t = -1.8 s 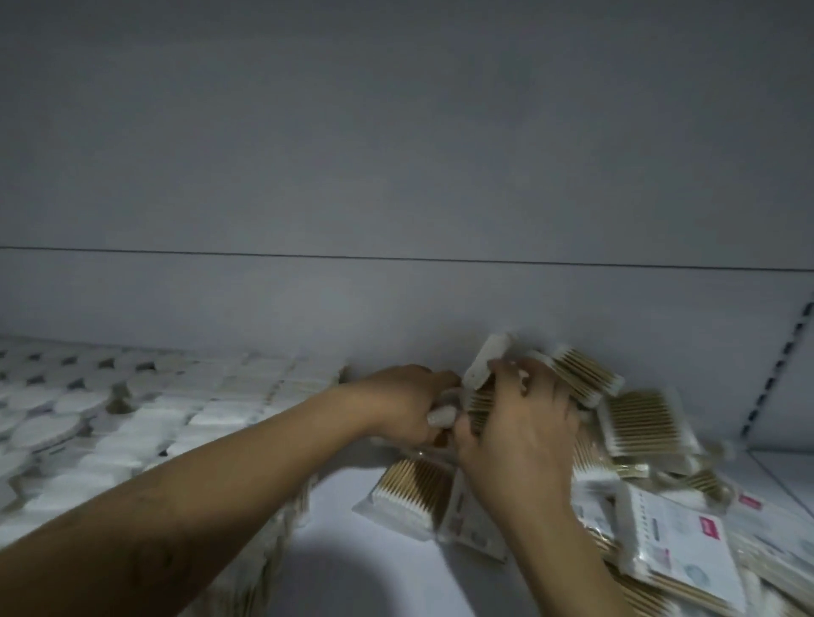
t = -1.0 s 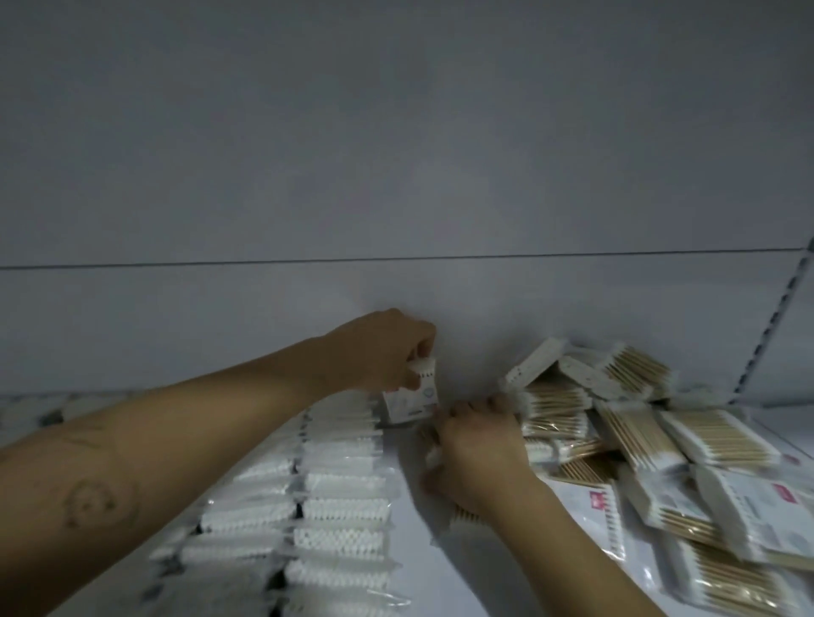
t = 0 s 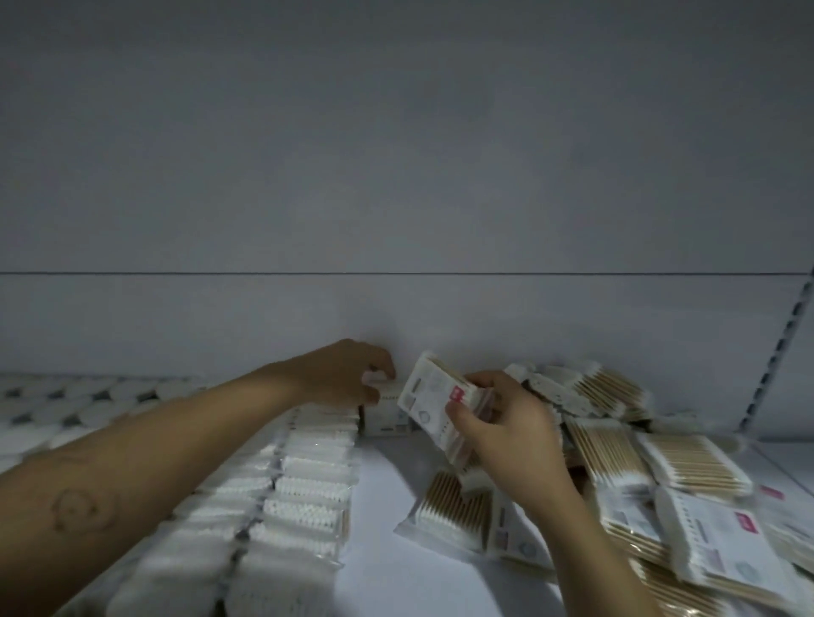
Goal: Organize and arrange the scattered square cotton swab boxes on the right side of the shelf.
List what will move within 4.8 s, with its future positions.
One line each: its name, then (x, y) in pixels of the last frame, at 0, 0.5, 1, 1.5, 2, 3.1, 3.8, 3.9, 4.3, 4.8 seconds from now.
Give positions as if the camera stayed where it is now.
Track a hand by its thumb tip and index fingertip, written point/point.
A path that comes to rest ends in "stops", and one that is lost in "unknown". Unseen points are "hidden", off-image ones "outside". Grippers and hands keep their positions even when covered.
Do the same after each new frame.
square cotton swab pack: (385, 408) (400, 451) hidden hidden hidden hidden hidden hidden hidden hidden
square cotton swab pack: (443, 402) (442, 418) (414, 431) (386, 421) (385, 424) (385, 417) (385, 417) (385, 417) hidden hidden
square cotton swab pack: (452, 511) (452, 511) (452, 511) (452, 511) (439, 504) (428, 529) (427, 537) (417, 537) (412, 504) (390, 478)
square cotton swab pack: (502, 382) (502, 382) (502, 382) (502, 382) (502, 382) (502, 382) (452, 430) (453, 433) (456, 431) (453, 425)
left hand: (377, 390)/(394, 377) (430, 425)/(460, 374) (412, 412)/(425, 374) (391, 397)/(398, 381) (380, 394)/(392, 389) (409, 481)/(434, 490) (451, 510)/(433, 506) (446, 538)/(436, 513) (446, 475)/(416, 451) (411, 472)/(409, 446)
right hand: (451, 404)/(459, 389) (414, 422)/(447, 399) (415, 444)/(433, 414) (437, 451)/(432, 426) (431, 539)/(420, 461) (454, 460)/(439, 445) (457, 462)/(449, 422) (453, 467)/(446, 430) (454, 485)/(428, 462) (428, 453)/(440, 452)

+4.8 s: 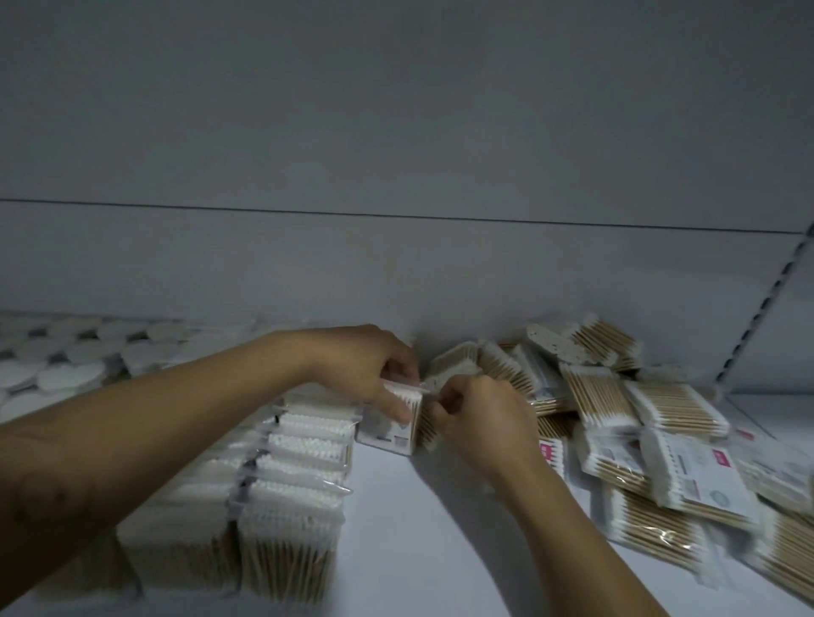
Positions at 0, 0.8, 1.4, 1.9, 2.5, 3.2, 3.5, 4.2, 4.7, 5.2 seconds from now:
square cotton swab pack: (390, 417) (388, 369) (387, 383) (384, 383) (393, 405) hidden hidden hidden hidden hidden
square cotton swab pack: (452, 371) (452, 372) (455, 377) (437, 392) (443, 372) (416, 391) (392, 388) (388, 396) (391, 401) (395, 408)
square cotton swab pack: hidden hidden hidden hidden hidden hidden (459, 385) (441, 385) (471, 362) (459, 434)
left hand: (413, 411)/(410, 388) (396, 347)/(400, 330) (378, 347)/(391, 340) (386, 362)/(391, 332) (433, 366)/(432, 327) (413, 392)/(427, 352) (398, 366)/(396, 344) (374, 360)/(376, 354) (431, 375)/(434, 325) (447, 451)/(440, 439)
right hand: (429, 394)/(440, 395) (435, 429)/(430, 383) (437, 440)/(437, 390) (432, 394)/(437, 390) (465, 340)/(454, 337) (430, 399)/(423, 378) (462, 399)/(466, 381) (440, 407)/(463, 385) (484, 352)/(492, 341) (464, 416)/(474, 449)

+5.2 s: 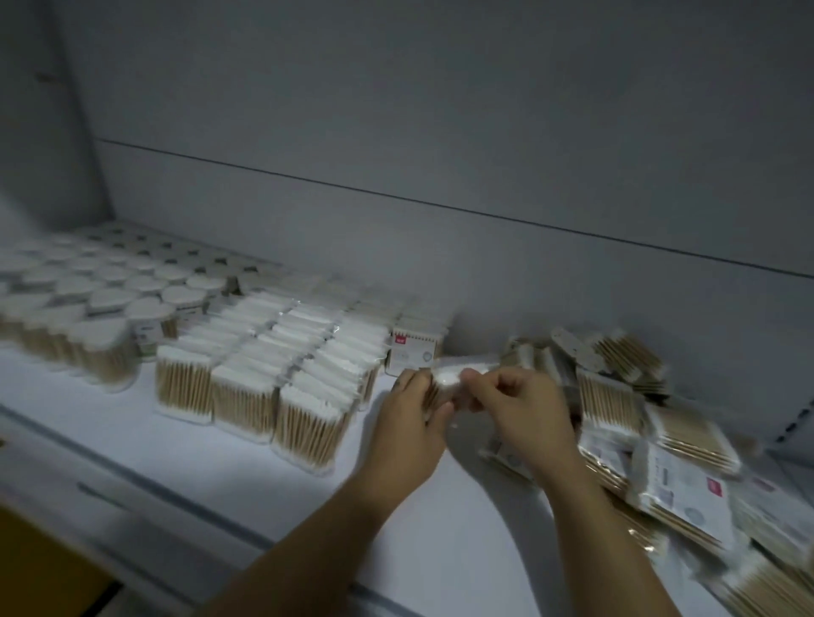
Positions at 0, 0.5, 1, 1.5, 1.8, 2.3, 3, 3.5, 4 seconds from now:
square cotton swab pack: (455, 385) (471, 372) (405, 355) (410, 361) (410, 361) (410, 361) hidden hidden hidden
square cotton swab pack: (506, 458) (506, 458) (506, 458) (510, 441) (502, 449) (486, 389) (399, 373) (406, 370) (406, 370)
square cotton swab pack: hidden hidden (494, 369) (494, 369) (494, 369) (494, 369) (494, 369) (474, 400) (487, 405)
left hand: (448, 405)/(444, 393) (452, 427)/(451, 388) (434, 424)/(431, 375) (506, 455)/(509, 411) (502, 461)/(508, 426) (473, 429)/(463, 401) (430, 435)/(423, 402) (437, 435)/(428, 387) (428, 418)/(418, 369)
right hand: (464, 373)/(465, 401) (480, 376)/(480, 359) (430, 355)/(434, 342) (516, 409)/(509, 386) (526, 430)/(514, 392) (496, 394)/(512, 366) (430, 361)/(433, 325) (480, 403)/(499, 370) (492, 416)/(500, 383)

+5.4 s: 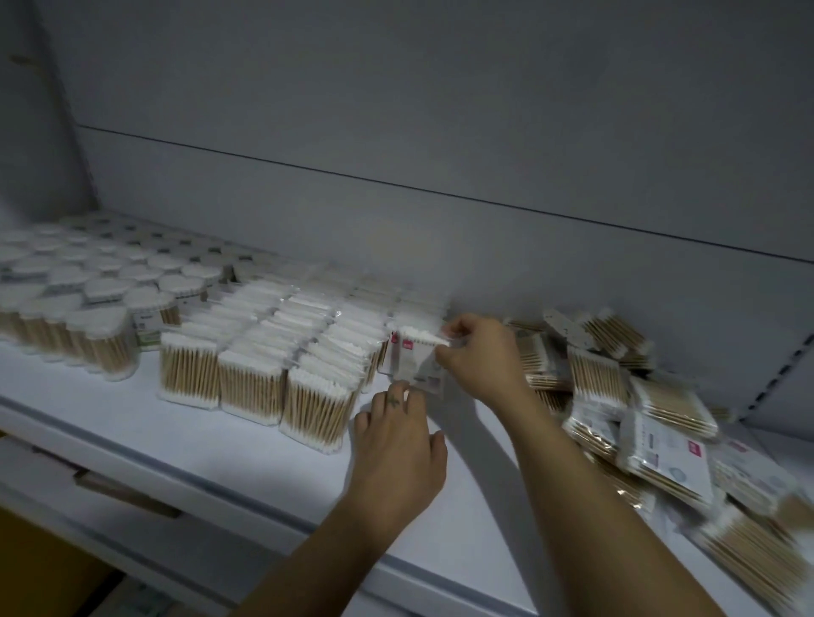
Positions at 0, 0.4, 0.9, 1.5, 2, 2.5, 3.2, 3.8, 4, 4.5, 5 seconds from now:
square cotton swab pack: (532, 352) (522, 343) (511, 332) (457, 303) (416, 380) (411, 375) (411, 375) (411, 375) (411, 375) hidden hidden
square cotton swab pack: (669, 461) (669, 461) (669, 461) (669, 461) (669, 461) (669, 461) (662, 454) (629, 398) (564, 377) (419, 381) (400, 379)
left hand: (437, 424)/(420, 382) (444, 424)/(430, 380) (486, 394)/(473, 360) (450, 336)/(439, 317) (349, 338)/(346, 314) (393, 347)/(395, 332) (626, 415)/(591, 367) (634, 402)/(613, 369) (572, 393)/(548, 360) (375, 380)/(361, 345) (351, 394)/(353, 364)
right hand: (438, 350)/(441, 335) (473, 350)/(480, 316) (525, 340)/(533, 338) (465, 337)/(480, 290) (415, 354)/(409, 333) (448, 381)/(453, 338) (651, 437)/(657, 386) (664, 431)/(656, 355) (613, 373)/(605, 333) (438, 364)/(439, 350) (404, 393)/(421, 348)

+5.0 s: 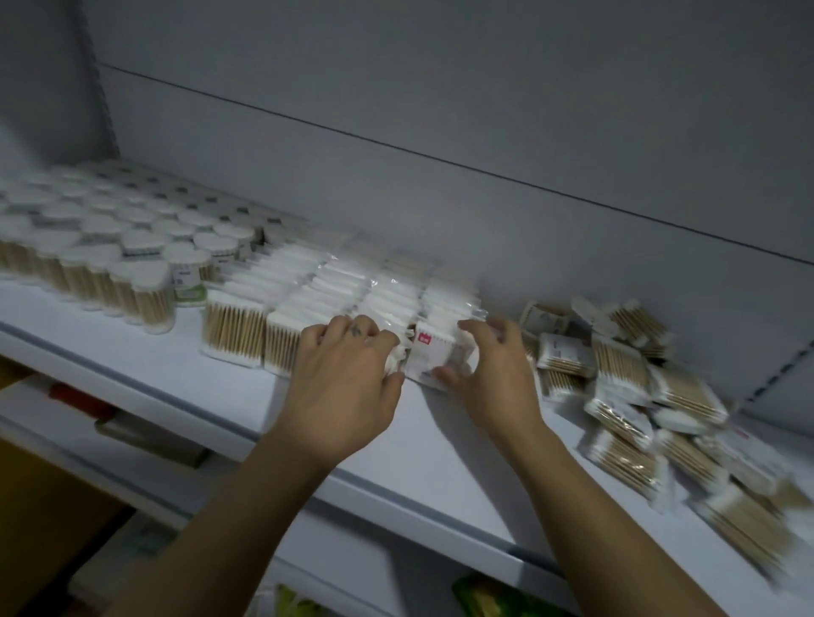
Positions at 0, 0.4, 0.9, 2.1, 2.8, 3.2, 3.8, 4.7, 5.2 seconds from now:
square cotton swab pack: (619, 417) (619, 417) (612, 407) (480, 371) (448, 372) (431, 372) (431, 372) hidden hidden
square cotton swab pack: (619, 366) (619, 366) (619, 366) (619, 366) (619, 366) (604, 377) (589, 389) (437, 376) (426, 385)
left hand: (400, 364)/(398, 336) (415, 364)/(412, 323) (558, 428)/(562, 388) (437, 370)/(418, 342) (454, 399)/(452, 363) (561, 423)/(552, 382) (578, 373)/(581, 327) (397, 374)/(395, 358) (396, 387)/(403, 356)
right hand: (440, 367)/(458, 325) (446, 370)/(462, 317) (610, 416)/(628, 397) (498, 380)/(502, 350) (469, 369)/(480, 332) (591, 383)/(628, 364) (621, 365)/(591, 365) (436, 372)/(448, 344) (425, 382)/(427, 343)

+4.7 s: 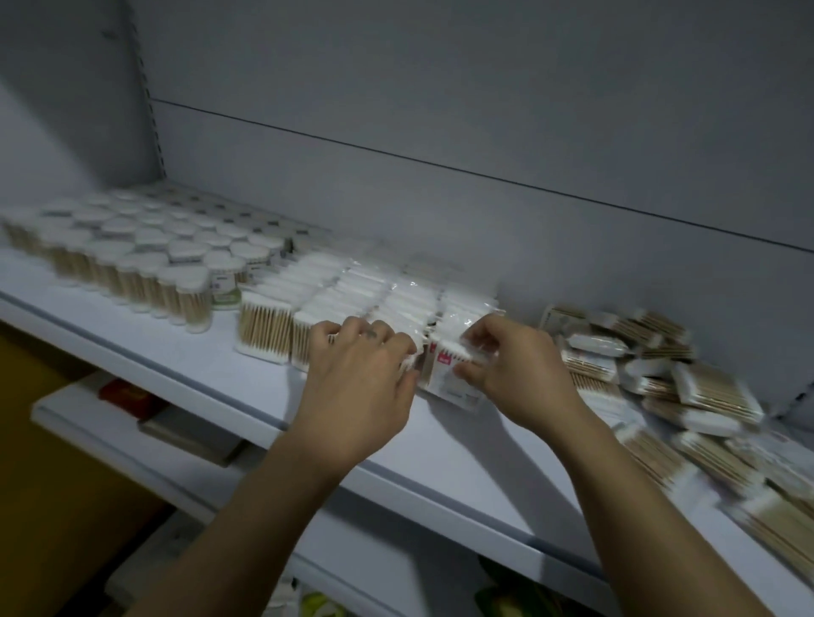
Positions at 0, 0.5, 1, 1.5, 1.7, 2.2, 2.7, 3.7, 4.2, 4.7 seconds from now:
square cotton swab pack: (655, 458) (655, 458) (643, 459) (656, 464) (642, 436) (574, 367) (448, 384) (433, 398) hidden hidden
left hand: (415, 364)/(413, 351) (414, 377)/(421, 349) (613, 458)/(617, 415) (657, 463)/(653, 445) (628, 409)/(630, 422) (584, 405)/(568, 363) (388, 375)/(392, 336) (564, 323)/(566, 291) (560, 325)/(560, 304) (563, 294)/(572, 288)
right hand: (453, 365)/(464, 339) (442, 375)/(445, 338) (670, 444)/(662, 424) (687, 473)/(671, 448) (682, 454)/(682, 416) (615, 356)/(606, 323) (463, 365)/(462, 354) (571, 350)/(585, 312) (581, 359)/(597, 312) (568, 361)/(596, 329)

